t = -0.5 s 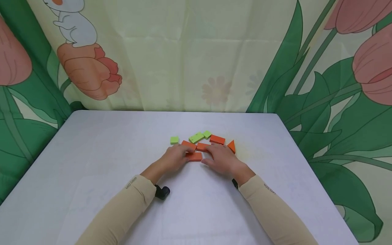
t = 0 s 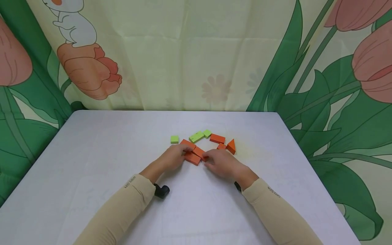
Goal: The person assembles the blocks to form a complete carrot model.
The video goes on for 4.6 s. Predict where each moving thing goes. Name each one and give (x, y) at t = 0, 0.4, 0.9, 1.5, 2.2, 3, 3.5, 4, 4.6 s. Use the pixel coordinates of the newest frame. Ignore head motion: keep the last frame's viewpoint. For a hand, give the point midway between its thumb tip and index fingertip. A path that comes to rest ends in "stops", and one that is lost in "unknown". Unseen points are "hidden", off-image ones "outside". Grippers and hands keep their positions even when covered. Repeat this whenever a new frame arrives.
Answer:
orange rectangular block: (193, 159) (192, 159) (192, 163) (193, 164) (206, 179) (226, 176) stops
orange rectangular block: (200, 153) (199, 156) (200, 161) (201, 161) (214, 177) (235, 175) stops
orange rectangular block: (188, 144) (188, 144) (188, 144) (188, 144) (188, 144) (188, 144) (188, 144) (188, 144) (190, 164)
left hand: (191, 154) (192, 158) (194, 163) (196, 164) (209, 180) (229, 177) (213, 160) (190, 145) (193, 164)
right hand: (205, 160) (205, 160) (206, 163) (205, 161) (219, 178) (238, 176) stops

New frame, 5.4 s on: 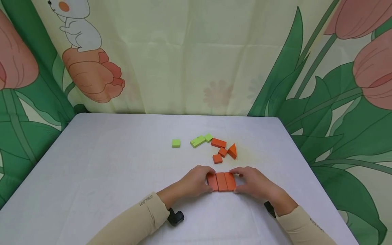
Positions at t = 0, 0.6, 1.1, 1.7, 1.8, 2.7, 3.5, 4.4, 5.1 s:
green rectangular block: (198, 141) (198, 141) (198, 141) (198, 141) (198, 141) (199, 148) (213, 166) (216, 163) (218, 166)
left hand: (217, 183) (219, 183) (217, 181) (208, 156) (204, 150) (197, 149) (210, 165) (214, 163) (215, 166)

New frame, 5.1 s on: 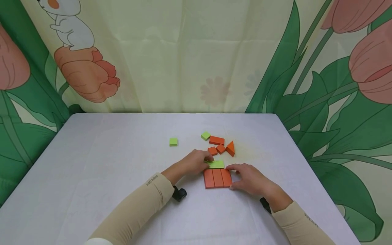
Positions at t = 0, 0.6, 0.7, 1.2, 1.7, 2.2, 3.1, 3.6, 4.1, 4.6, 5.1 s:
green square block: (173, 142) (173, 142) (173, 142) (173, 142) (174, 142) (182, 148) (201, 158) (204, 157) stops
left hand: (213, 165) (211, 162) (209, 158) (179, 138) (174, 141) (184, 146) (204, 158) (208, 157) (208, 157) (206, 166) (210, 168)

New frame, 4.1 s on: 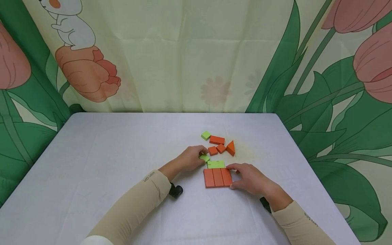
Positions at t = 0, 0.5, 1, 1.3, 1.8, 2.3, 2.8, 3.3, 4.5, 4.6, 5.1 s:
green square block: (206, 135) (206, 135) (206, 135) (206, 135) (206, 135) (206, 135) (204, 135) (204, 136) (224, 148) (225, 149) (227, 157)
left hand: (209, 158) (207, 166) (211, 169) stops
right hand: (230, 178) (230, 178) (230, 178) (230, 177) (226, 150) (210, 134) (206, 135) (207, 135) (228, 147) (228, 149) (230, 157)

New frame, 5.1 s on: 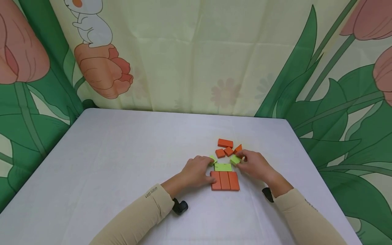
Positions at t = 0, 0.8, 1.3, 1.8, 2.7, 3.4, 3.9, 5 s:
left hand: (217, 171) (217, 171) (218, 171) (217, 171) (214, 169) (218, 169) (220, 154) (224, 152)

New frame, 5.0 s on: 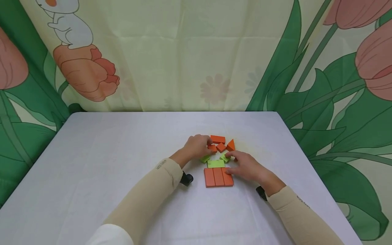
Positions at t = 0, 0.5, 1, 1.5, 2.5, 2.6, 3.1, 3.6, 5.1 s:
orange square block: (213, 148) (211, 159) (210, 175) (214, 188) (216, 191) stops
left hand: (215, 149) (213, 160) (211, 176) (216, 189) (219, 189) (220, 188) (220, 187) (211, 170) (210, 166)
right hand: (227, 164) (227, 164) (227, 164) (227, 164) (227, 164) (227, 164) (227, 164) (227, 164) (225, 147)

